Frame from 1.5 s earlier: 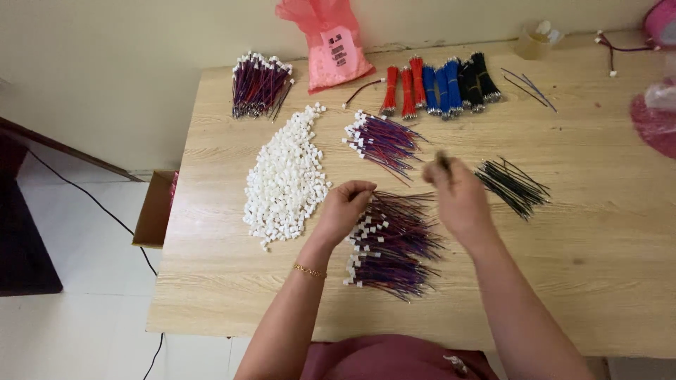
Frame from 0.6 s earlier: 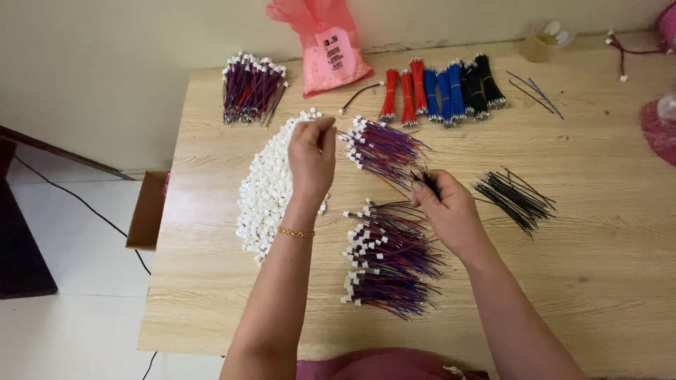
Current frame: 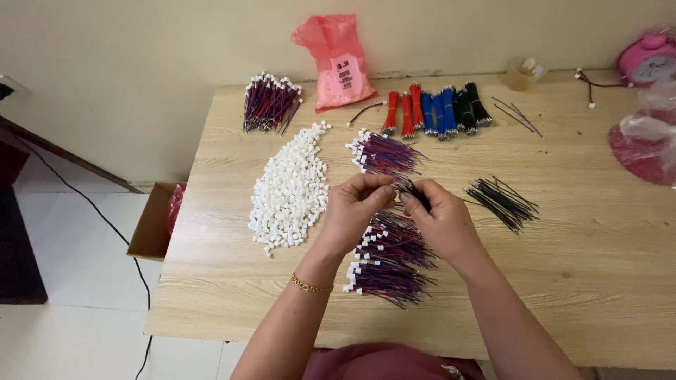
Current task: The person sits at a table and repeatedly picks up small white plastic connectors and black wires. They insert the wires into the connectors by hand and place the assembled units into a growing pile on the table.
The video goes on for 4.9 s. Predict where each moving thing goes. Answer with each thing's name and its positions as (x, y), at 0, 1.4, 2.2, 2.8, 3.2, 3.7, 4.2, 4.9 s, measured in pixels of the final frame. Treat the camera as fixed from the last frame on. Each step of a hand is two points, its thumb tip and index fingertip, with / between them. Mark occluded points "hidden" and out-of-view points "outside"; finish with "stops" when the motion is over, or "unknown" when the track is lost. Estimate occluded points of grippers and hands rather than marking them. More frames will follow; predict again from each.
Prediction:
bunch of black wires: (414, 192) (412, 222) (433, 204) (408, 189) (411, 191) (404, 195) (393, 196) (444, 160)
white connector with colored wires: (395, 193) (387, 224) (403, 215) (389, 196) (390, 198) (387, 201) (383, 202) (402, 186)
left hand: (392, 190)/(391, 179) (387, 226)/(392, 231) (387, 221)/(392, 215) (375, 198)/(378, 189) (375, 197)/(380, 187) (373, 202)/(377, 193) (373, 203)/(376, 197) (360, 161)/(362, 153)
right hand: (403, 198)/(404, 196) (399, 227)/(401, 218) (415, 205)/(418, 204) (393, 194)/(396, 190) (395, 197)/(404, 194) (392, 197)/(401, 195) (382, 201)/(391, 196) (438, 163)/(437, 178)

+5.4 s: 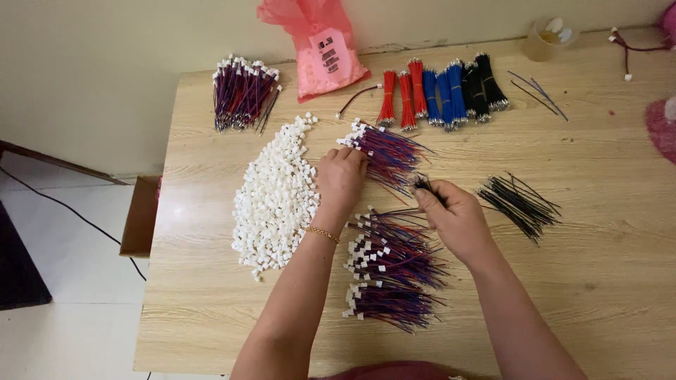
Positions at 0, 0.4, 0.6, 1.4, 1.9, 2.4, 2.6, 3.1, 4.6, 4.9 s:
bunch of black wires: (426, 187) (420, 193) (413, 207) (411, 262) (416, 263) (410, 268) (410, 267) (408, 258) (417, 217) (406, 245)
white connector with colored wires: (382, 174) (383, 172) (377, 195) (387, 262) (390, 260) (385, 267) (384, 268) (389, 263) hidden hidden
white connector with colored wires: hidden hidden hidden hidden hidden hidden hidden hidden (381, 206) (385, 245)
left hand: (364, 165)/(363, 162) (358, 165)/(363, 158) (363, 197)/(372, 188) (381, 261)/(383, 254) (375, 263)/(381, 246) (373, 265)/(379, 249) (371, 264)/(378, 249) (379, 261)/(385, 248) (362, 204)/(362, 195) (379, 246)/(379, 233)
right hand: (419, 189)/(415, 200) (416, 197)/(411, 202) (411, 212)/(407, 217) (393, 268)/(390, 263) (399, 273)/(401, 271) (392, 275)/(402, 268) (393, 273)/(400, 270) (393, 261)/(404, 253) (402, 222)/(406, 221) (393, 252)/(394, 245)

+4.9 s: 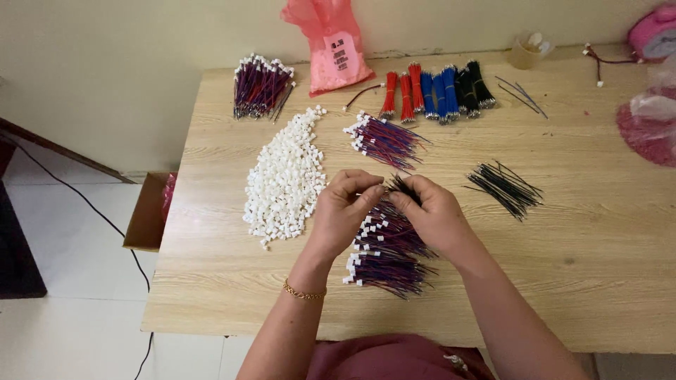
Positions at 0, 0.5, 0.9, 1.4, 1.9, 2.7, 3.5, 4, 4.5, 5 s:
bunch of black wires: (404, 189) (409, 198) (408, 200) (406, 202) (405, 205) (436, 161) (409, 170) (405, 177) (405, 199) (410, 204)
white connector with colored wires: (386, 189) (386, 200) (385, 201) (385, 203) (386, 206) (396, 189) hidden hidden hidden hidden
white connector with colored wires: hidden hidden hidden hidden hidden hidden (382, 160) (383, 169) (387, 199) (386, 206)
left hand: (380, 190)/(381, 179) (376, 202)/(380, 191) (373, 202)/(374, 189) (373, 202)/(374, 189) (374, 203)/(375, 191) (368, 187)/(370, 180) (368, 160)/(367, 156) (364, 169)/(369, 164) (384, 202)/(385, 196) (376, 205)/(378, 194)
right hand: (392, 193)/(393, 191) (394, 204)/(394, 203) (391, 207)/(395, 204) (395, 204)/(400, 204) (393, 206)/(398, 206) (425, 163)/(417, 172) (406, 173)/(403, 181) (400, 183)/(401, 185) (398, 203)/(396, 202) (394, 211)/(397, 206)

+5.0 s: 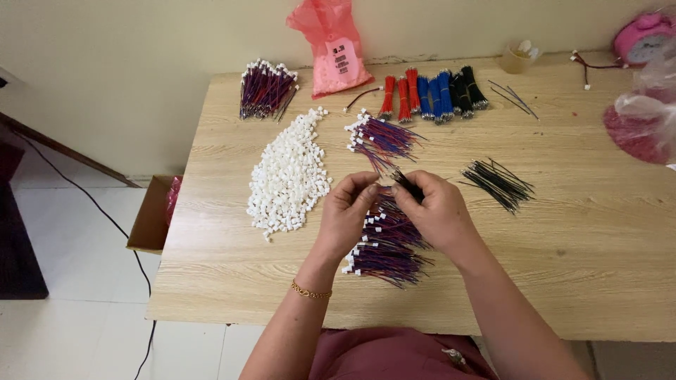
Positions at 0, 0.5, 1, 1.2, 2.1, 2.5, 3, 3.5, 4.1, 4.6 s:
bunch of black wires: (408, 185) (402, 188) (402, 189) (402, 187) (394, 186) (432, 145) (418, 153) (421, 160) (417, 165) (441, 146)
white connector with colored wires: (386, 187) (385, 189) (385, 190) (386, 189) (384, 185) (395, 173) hidden hidden hidden hidden
white connector with colored wires: hidden hidden hidden hidden hidden hidden (368, 161) (385, 162) (394, 179) (421, 207)
left hand: (376, 189)/(378, 179) (373, 190)/(380, 182) (375, 191)/(382, 183) (377, 191)/(383, 183) (376, 192)/(380, 188) (356, 163)/(355, 155) (356, 154)/(354, 151) (368, 158)/(365, 155) (382, 179)/(384, 172) (411, 206)/(411, 199)
right hand: (393, 191)/(395, 188) (393, 190)/(395, 186) (391, 195)/(398, 190) (392, 191)/(398, 189) (387, 188)/(390, 187) (426, 149)/(417, 156) (415, 155)/(409, 164) (418, 163)/(413, 169) (415, 163)/(407, 174) (446, 121)/(433, 125)

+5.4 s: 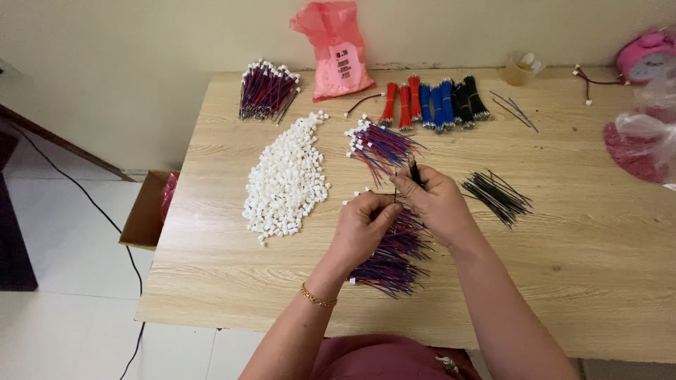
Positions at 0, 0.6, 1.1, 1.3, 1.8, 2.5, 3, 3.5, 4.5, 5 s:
bunch of black wires: (415, 174) (401, 191) (401, 195) (398, 196) (391, 200) (432, 172) (413, 174) (411, 173) (408, 199) (408, 197)
white connector with colored wires: (398, 203) (381, 193) (382, 194) (383, 195) (380, 197) (396, 189) hidden hidden hidden hidden
white connector with colored wires: hidden hidden hidden hidden hidden hidden (366, 165) (374, 159) (388, 200) (386, 197)
left hand: (397, 205)/(398, 203) (368, 193)/(372, 186) (370, 194)/(375, 187) (371, 195)/(375, 188) (371, 198)/(375, 193) (367, 198)/(367, 193) (353, 157)/(353, 154) (357, 157)/(360, 149) (381, 200)/(383, 193) (379, 199)/(381, 191)
right hand: (395, 172)/(398, 179) (388, 190)/(391, 189) (388, 196)/(394, 193) (389, 198)/(393, 195) (384, 201)/(387, 198) (422, 173)/(429, 173) (409, 174)/(407, 180) (408, 176)/(406, 177) (393, 205)/(391, 202) (391, 202)/(391, 203)

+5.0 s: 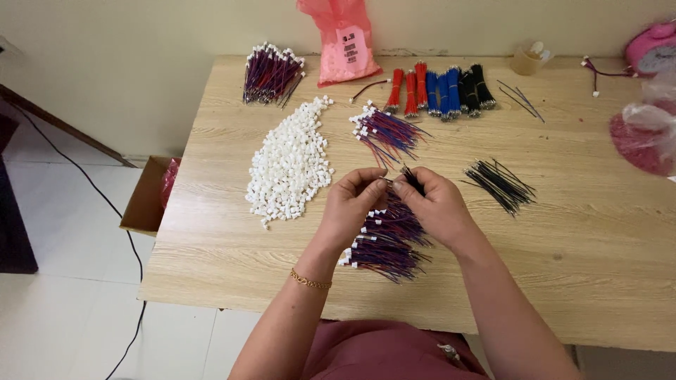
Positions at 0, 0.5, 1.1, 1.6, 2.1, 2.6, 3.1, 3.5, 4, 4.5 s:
bunch of black wires: (412, 180) (411, 179) (409, 181) (408, 181) (402, 179) (398, 176) (423, 148) (415, 147) (408, 153) (410, 176)
white connector with colored wires: (390, 180) (390, 182) (384, 182) (385, 183) (385, 181) (387, 179) (399, 170) hidden hidden hidden
white connector with colored wires: hidden hidden hidden hidden hidden hidden hidden (378, 153) (381, 139) (393, 173)
left hand: (382, 183)/(385, 174) (385, 183)/(388, 181) (370, 181)/(375, 172) (375, 182)/(380, 174) (376, 181)/(380, 175) (379, 185)/(382, 181) (357, 136)/(357, 128) (364, 136)/(358, 133) (361, 133)/(361, 129) (389, 175)/(390, 173)
right hand: (395, 185)/(394, 186) (393, 185)/(391, 184) (394, 187)/(395, 186) (393, 185)/(396, 186) (391, 179)/(393, 184) (391, 175)/(397, 183) (421, 151)/(420, 161) (416, 150)/(412, 162) (412, 154)/(406, 163) (396, 178)/(395, 178)

